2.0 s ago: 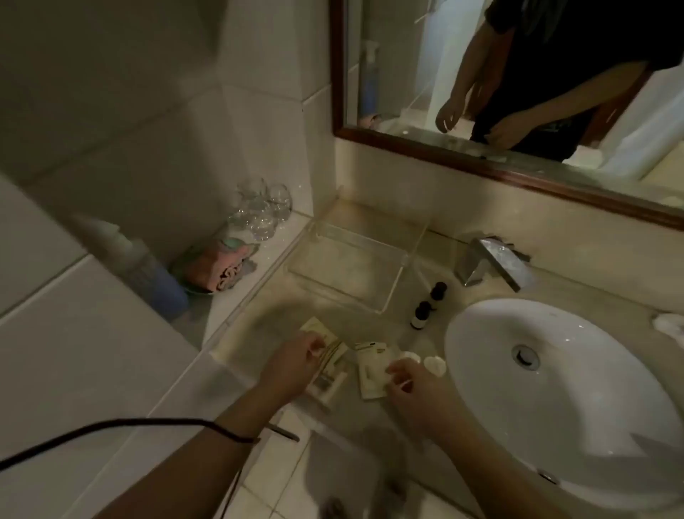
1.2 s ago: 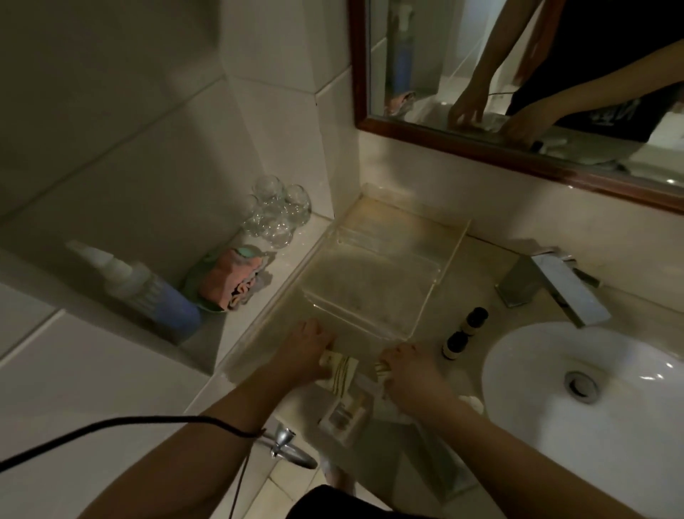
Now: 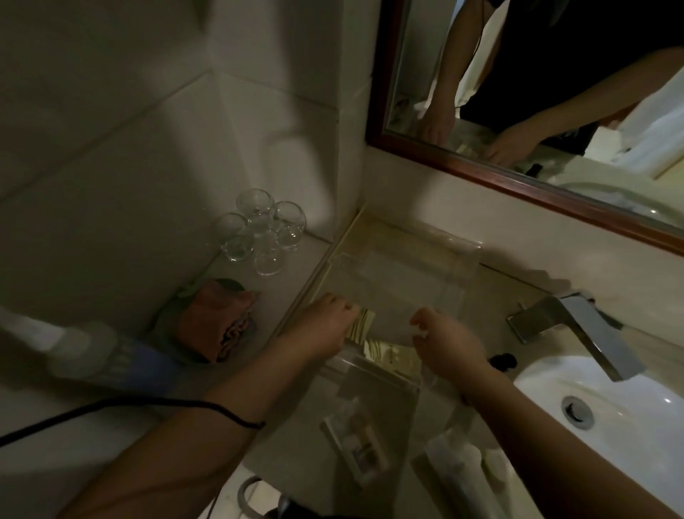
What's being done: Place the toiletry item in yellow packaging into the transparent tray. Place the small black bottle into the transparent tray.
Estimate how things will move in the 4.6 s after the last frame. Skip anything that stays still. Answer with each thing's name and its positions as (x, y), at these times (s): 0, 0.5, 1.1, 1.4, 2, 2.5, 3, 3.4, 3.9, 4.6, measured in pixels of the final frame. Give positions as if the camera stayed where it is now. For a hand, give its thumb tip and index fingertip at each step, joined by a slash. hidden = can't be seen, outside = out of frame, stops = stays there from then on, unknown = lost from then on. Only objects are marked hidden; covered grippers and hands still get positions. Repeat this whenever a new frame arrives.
small yellow sachet: (359, 324) (357, 329) (357, 333) (357, 333) (360, 338) (339, 321) stops
small yellow sachet: (392, 356) (391, 337) (393, 345) (379, 338) (377, 348) (385, 346) stops
small black bottle: (485, 395) (485, 395) (485, 395) (485, 395) (485, 395) (485, 395) (485, 395) (485, 390) (406, 349) (399, 353)
small black bottle: (501, 363) (501, 363) (501, 363) (501, 363) (501, 363) (501, 363) (501, 363) (498, 363) (474, 335) (405, 338)
left hand: (344, 329)/(356, 314) (350, 325)/(363, 305) (348, 329)/(358, 313) (348, 333)/(361, 316) (352, 342)/(362, 331) (359, 386)/(364, 379) (479, 411)/(474, 380) (491, 396)/(479, 385) (422, 361)/(406, 344) (404, 355)/(389, 352)
right hand: (414, 331)/(411, 317) (386, 342)/(397, 340) (403, 339)/(419, 338) (389, 353)/(389, 327) (384, 357)/(378, 338) (424, 428)/(424, 418) (515, 396)/(527, 381) (491, 373)/(493, 372) (458, 345)/(462, 330) (405, 343)/(399, 332)

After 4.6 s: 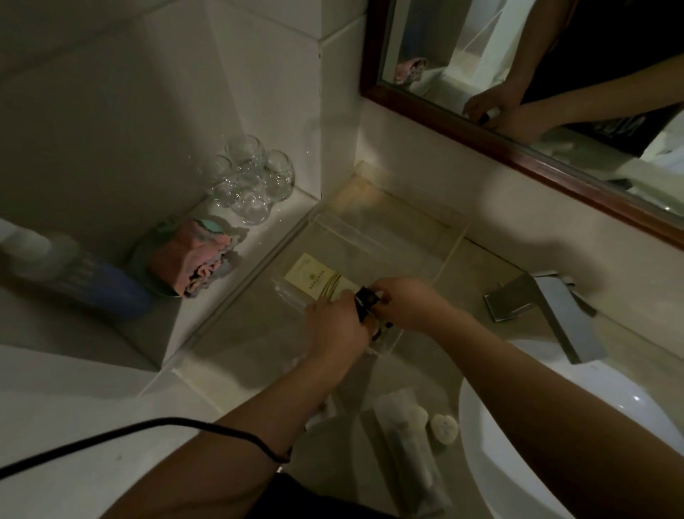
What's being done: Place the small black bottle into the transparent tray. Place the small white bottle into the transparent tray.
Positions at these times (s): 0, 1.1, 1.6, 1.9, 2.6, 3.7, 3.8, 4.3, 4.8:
small black bottle: (362, 310) (371, 328) stops
small black bottle: (372, 297) (370, 309) (373, 314) stops
small round white bottle: (417, 417) (417, 417) (417, 417) (420, 412) (427, 398) (303, 279) (302, 275) stops
small round white bottle: (444, 429) (444, 429) (444, 429) (443, 428) (453, 410) (338, 273) (329, 268) (311, 261) (306, 256)
left hand: (367, 313)/(354, 309) (368, 321)/(352, 310) (408, 372)/(408, 364) (436, 423)/(428, 401) (435, 405)/(424, 385) (316, 285)/(303, 272) (312, 281)/(298, 268) (309, 281)/(294, 271) (300, 287)/(288, 271)
right hand: (370, 302)/(368, 292) (375, 311)/(381, 305) (426, 374)/(428, 365) (433, 443)/(433, 410) (443, 425)/(446, 395) (336, 287)/(324, 261) (330, 281)/(316, 257) (324, 269)/(309, 247) (313, 270)/(305, 243)

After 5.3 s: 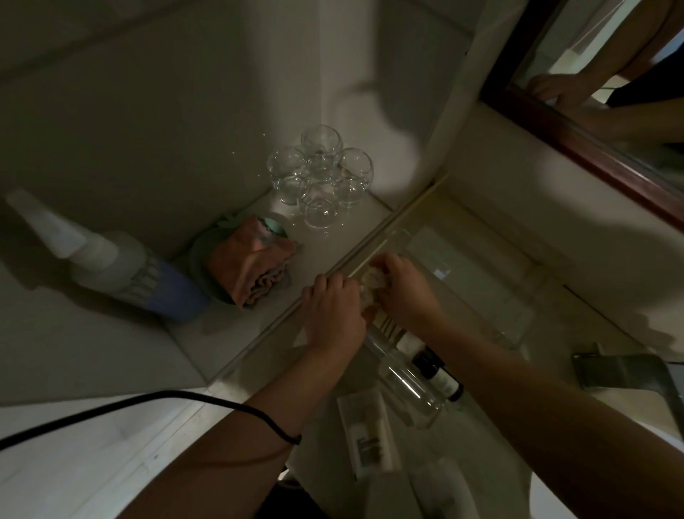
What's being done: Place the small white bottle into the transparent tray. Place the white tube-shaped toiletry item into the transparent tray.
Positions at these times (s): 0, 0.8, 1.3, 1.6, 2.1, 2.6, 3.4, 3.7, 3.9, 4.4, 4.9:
small clear cotton swab packet: (369, 434) (369, 434) (369, 434) (378, 452) (408, 396) (406, 336) hidden hidden hidden hidden hidden
long white translucent toiletry packet: (444, 490) (444, 490) (444, 490) (444, 490) (459, 509) (448, 358) (390, 306) (392, 309) (389, 312) (386, 326) (400, 342)
left hand: (362, 311)/(354, 294) (367, 303)/(349, 287) (380, 398)/(355, 354) (371, 423)/(360, 394) (390, 372)/(387, 350) (391, 308)/(388, 298) (347, 302)/(353, 276) (350, 311)/(357, 297) (350, 317)/(356, 304) (358, 325)/(369, 295) (477, 444)/(474, 425)
right hand: (381, 291)/(373, 264) (383, 290)/(375, 262) (401, 351)/(402, 326) (408, 425)/(407, 413) (447, 501)/(462, 484) (462, 369)/(462, 363) (373, 300)/(380, 278) (390, 303)/(392, 281) (388, 306)/(389, 283) (389, 315)/(398, 297) (570, 491)/(582, 483)

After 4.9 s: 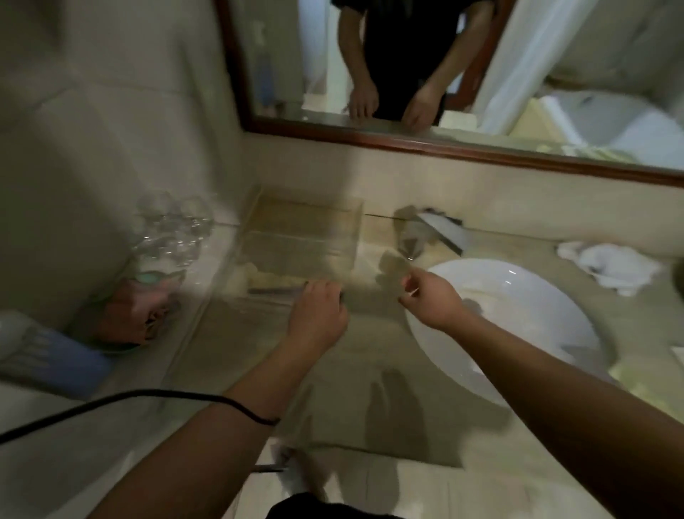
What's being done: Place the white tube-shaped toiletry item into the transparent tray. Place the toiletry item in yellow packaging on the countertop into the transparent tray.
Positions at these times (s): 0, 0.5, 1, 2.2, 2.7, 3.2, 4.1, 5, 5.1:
small yellow sachet: hidden outside outside outside (639, 348) (398, 386) (275, 270) (266, 263) (267, 261)
small yellow sachet: hidden outside outside outside outside (470, 367) (340, 264) (312, 260) (310, 258)
left hand: (341, 306)/(337, 300) (637, 410)/(631, 386) outside outside (639, 375)/(653, 360) (421, 421)/(407, 401) (283, 270)/(280, 275) (262, 257)/(263, 261) (257, 254)/(265, 257)
right hand: (398, 295)/(404, 289) outside outside outside outside (487, 361)/(481, 356) (354, 263)/(354, 264) (321, 268)/(332, 265) (318, 266)/(332, 253)

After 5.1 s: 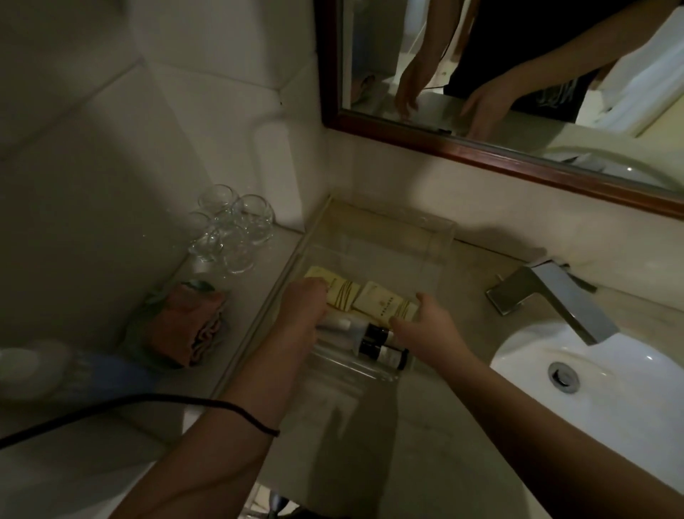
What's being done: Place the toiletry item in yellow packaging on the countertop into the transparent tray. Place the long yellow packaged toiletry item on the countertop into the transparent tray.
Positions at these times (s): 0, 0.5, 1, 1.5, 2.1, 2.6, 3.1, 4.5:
small yellow sachet: (332, 288) (329, 280) (330, 279) stops
small yellow sachet: (385, 304) (384, 298) (380, 293) (378, 294) (413, 326) stops
left hand: (322, 286)/(331, 289) (342, 310)/(340, 291) (346, 302)/(345, 286) (350, 307)/(342, 291) (413, 326)/(408, 301) outside outside outside
right hand: (394, 320)/(412, 301) (357, 319)/(370, 312) (356, 317)/(368, 299) (356, 319)/(370, 306) (455, 341)/(457, 323) outside outside outside

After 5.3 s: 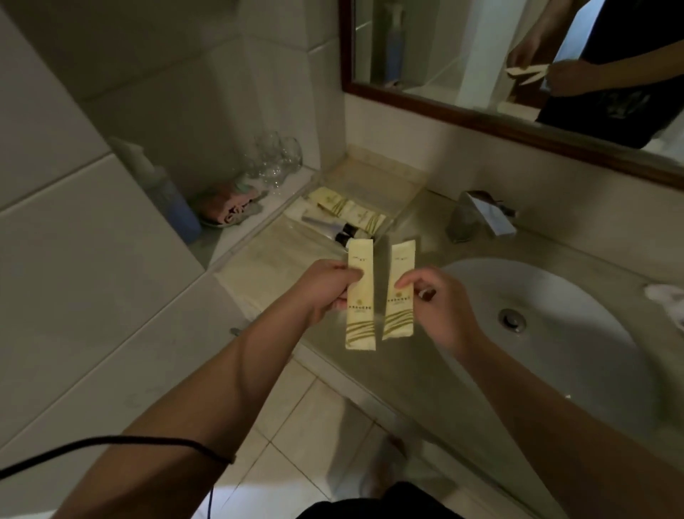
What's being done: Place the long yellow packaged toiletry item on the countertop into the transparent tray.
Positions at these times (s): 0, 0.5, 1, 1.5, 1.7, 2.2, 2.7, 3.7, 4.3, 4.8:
long yellow packet: (360, 294) (341, 237) (327, 206) (331, 207) (334, 203) (346, 206) (340, 203) stops
long yellow packet: (401, 289) (375, 222) (357, 198) (358, 199) (358, 205) (349, 206) (339, 208) (331, 203) (328, 201) (327, 199)
left hand: (360, 275)/(366, 273) (334, 222)/(337, 219) (318, 203)/(317, 200) (324, 202)/(326, 200) (331, 202)/(332, 197) (320, 194)/(322, 191) (320, 209)/(326, 206) (325, 213)/(328, 198) (317, 209)/(321, 198) (317, 207)/(316, 205)
right hand: (402, 297)/(398, 289) (383, 230)/(384, 213) (367, 216)/(366, 200) (369, 209)/(370, 209) (375, 219)/(370, 212) (363, 219)/(361, 211) (356, 211)/(352, 208) (347, 212)/(353, 212) (350, 208)/(348, 208) (344, 207)/(346, 206)

